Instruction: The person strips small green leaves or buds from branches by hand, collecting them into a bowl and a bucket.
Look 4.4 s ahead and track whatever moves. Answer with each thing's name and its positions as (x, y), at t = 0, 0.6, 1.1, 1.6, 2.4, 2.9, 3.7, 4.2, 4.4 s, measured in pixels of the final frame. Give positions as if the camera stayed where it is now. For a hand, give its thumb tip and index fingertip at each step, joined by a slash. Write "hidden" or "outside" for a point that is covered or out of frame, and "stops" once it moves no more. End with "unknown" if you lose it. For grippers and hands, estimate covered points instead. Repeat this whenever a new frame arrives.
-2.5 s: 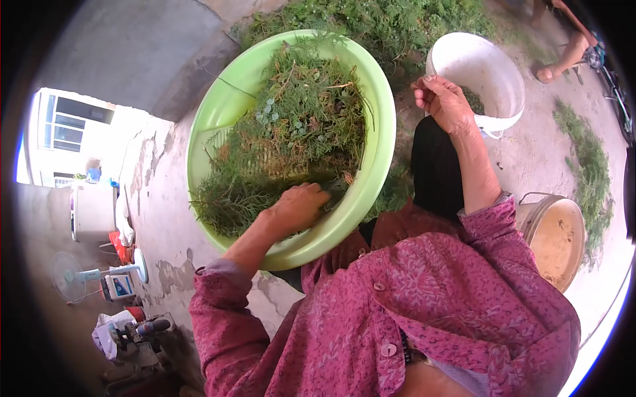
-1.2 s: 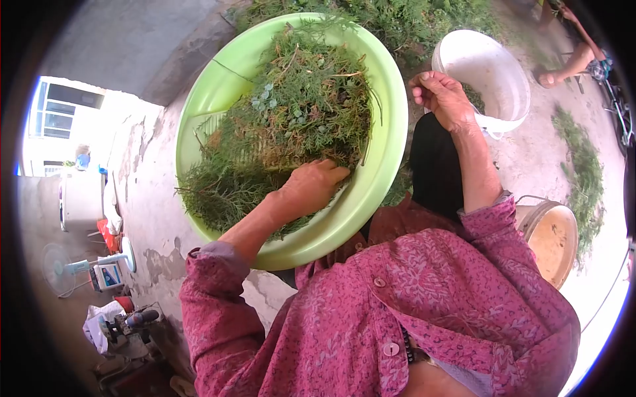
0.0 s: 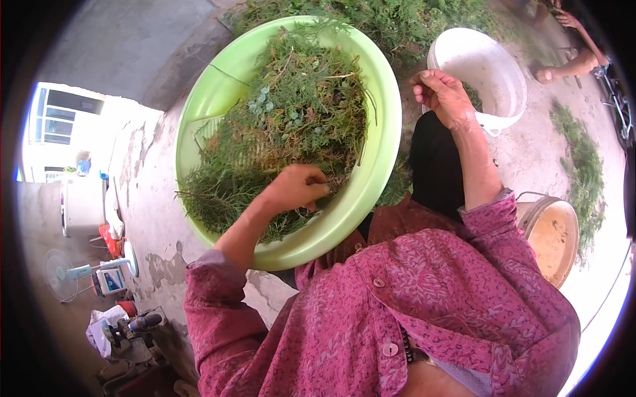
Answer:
small green cypress sprig: hidden hidden hidden (314, 174) (307, 171) (296, 156) (308, 146) (287, 132) (289, 122)
small blue-green cypress cone: (329, 186) (308, 171) (307, 138) hidden hidden hidden hidden hidden hidden
left hand: (326, 190)/(324, 185) (300, 172)/(315, 165) (297, 146)/(302, 154) (309, 190)/(315, 176) (301, 158)/(301, 152) (273, 131)/(274, 128) (307, 123)/(310, 132) (250, 108)/(252, 110) (262, 101)/(266, 106)
right hand: (425, 73)/(419, 77) (436, 67)/(423, 66) (307, 154)/(302, 140) (338, 94)/(334, 94) (332, 102)/(329, 109) (313, 153)/(315, 140) (315, 148)/(335, 138) (321, 116)/(320, 114) (316, 123)/(317, 111)

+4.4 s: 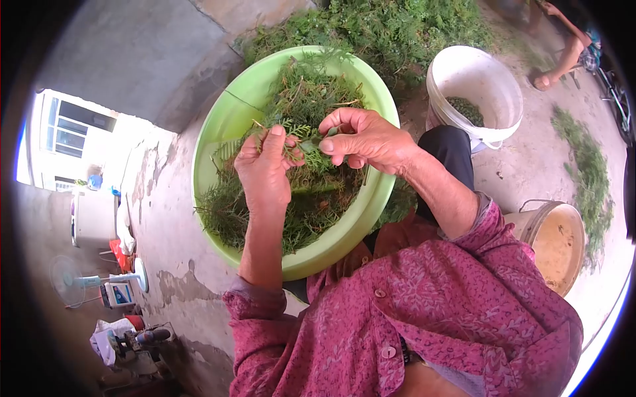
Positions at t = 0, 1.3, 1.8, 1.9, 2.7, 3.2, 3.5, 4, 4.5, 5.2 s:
small green cypress sprig: (301, 145) (286, 164) (314, 195) hidden hidden hidden hidden hidden hidden hidden
left hand: (278, 126)/(281, 130) (257, 146)/(260, 152) (306, 211)/(303, 196) (330, 206)/(331, 193) (331, 199)/(339, 191) (339, 188)/(347, 187) (352, 184)/(355, 178) (347, 201)/(345, 194) (317, 192)/(323, 189) (380, 192)/(380, 162)
right hand: (324, 145)/(325, 135) (381, 107)/(383, 109) (445, 78)/(453, 67) (416, 90)/(425, 76) (410, 97)/(411, 101) (408, 99)/(410, 103) (407, 99)/(409, 104) (408, 100)/(409, 104) (409, 97)/(409, 101) (404, 142)/(377, 172)

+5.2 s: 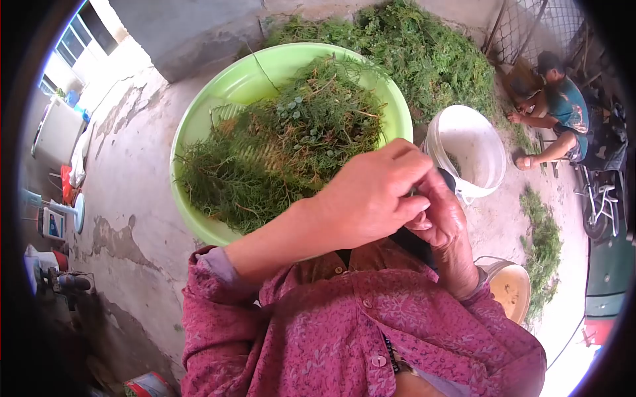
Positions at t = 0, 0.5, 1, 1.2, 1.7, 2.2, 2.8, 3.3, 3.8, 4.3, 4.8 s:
left hand: (413, 193)/(428, 167) (215, 196)/(217, 189) (142, 144)/(151, 137) (130, 137)/(138, 128) (177, 134)/(184, 134) (165, 134)/(175, 134) (173, 138)/(183, 143) stops
right hand: (434, 162)/(403, 179) (476, 129)/(488, 115) (332, 160)/(327, 139) (308, 169)/(303, 149) (301, 159)/(302, 152) (291, 187)/(292, 182) (296, 144)/(295, 141) (296, 171)/(297, 161) (316, 173)/(307, 165) (277, 155)/(272, 160) (277, 185)/(280, 186)

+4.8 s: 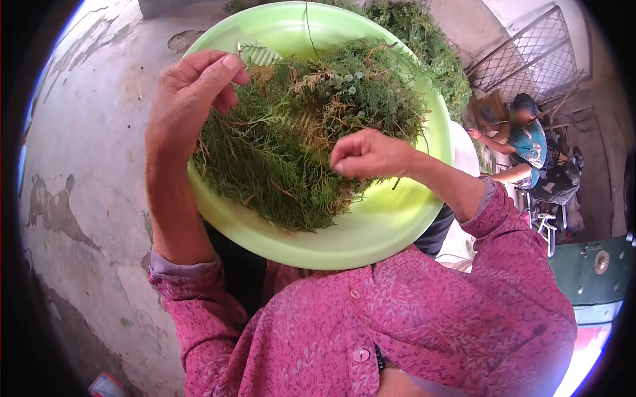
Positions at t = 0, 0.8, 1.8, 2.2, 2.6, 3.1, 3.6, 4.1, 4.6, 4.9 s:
handful of small green cypress cones: (355, 162) (348, 179) (341, 192) (339, 196) (361, 158) hidden hidden hidden hidden hidden
left hand: (234, 57)/(243, 69) (234, 57)/(242, 72) (237, 58)/(243, 71) (236, 62)/(241, 75) (238, 63)/(244, 75) (242, 60)/(247, 73) stops
right hand: (341, 170)/(338, 171) (351, 175)/(336, 177) (350, 179)/(347, 175) (343, 196)/(340, 192) (361, 147)/(351, 150) (497, 127)/(502, 119) (352, 134)/(345, 112) (343, 123)/(340, 121) (337, 89)/(337, 72) (349, 80)/(347, 69)

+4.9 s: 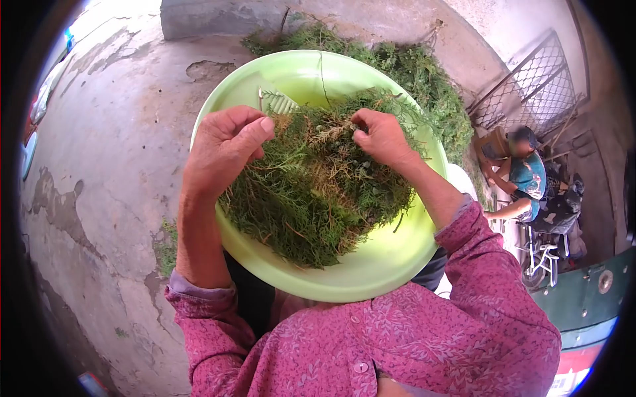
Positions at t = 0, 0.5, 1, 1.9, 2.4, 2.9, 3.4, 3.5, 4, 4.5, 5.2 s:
cypress sprig with a cluster of blue-green cones: (364, 131) (390, 135) (436, 160) (435, 204) (437, 211) (444, 229) (445, 213) (444, 213) (443, 217) (441, 232) (414, 244)
left hand: (271, 123)/(270, 132) (272, 125)/(270, 134) (366, 175)/(369, 151) (431, 212)/(429, 215) (430, 219)/(433, 219) (441, 236)/(438, 240) (441, 214)/(442, 225) (441, 214)/(441, 226) (439, 222)/(439, 234) (440, 245)/(435, 236) (407, 255)/(403, 260)
right hand: (358, 132)/(356, 121) (406, 109)/(403, 101) (470, 140)/(463, 133) (474, 186)/(470, 179) (464, 193)/(447, 188) (456, 208)/(452, 198) (459, 220)/(438, 210) (461, 224)/(440, 214) (441, 227)/(441, 226) (465, 208)/(445, 201) (467, 207)/(451, 210)

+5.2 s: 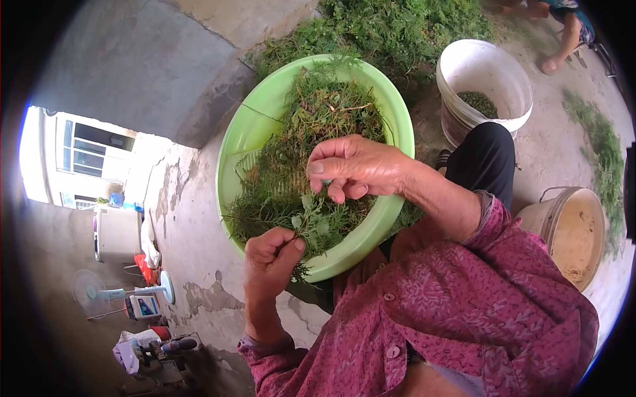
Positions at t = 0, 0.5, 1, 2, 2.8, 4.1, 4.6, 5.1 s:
cypress sprig with a cluster of blue-green cones: (311, 226) (311, 222) (302, 224) (319, 240) (296, 231) (245, 220) (302, 220) hidden
left hand: (298, 242)/(292, 248) (300, 238)/(296, 244) (292, 224)/(293, 236) (305, 249)/(305, 255) (280, 233)/(275, 246) (245, 227)/(245, 232) (292, 219)/(288, 215) (281, 155)/(275, 143)
right hand: (313, 170)/(315, 178) (312, 198)/(309, 192) (309, 211)/(309, 193) (304, 203)/(309, 211) (309, 219)/(303, 218) (494, 57)/(502, 47) (457, 91)/(459, 90) (422, 98)/(425, 95)

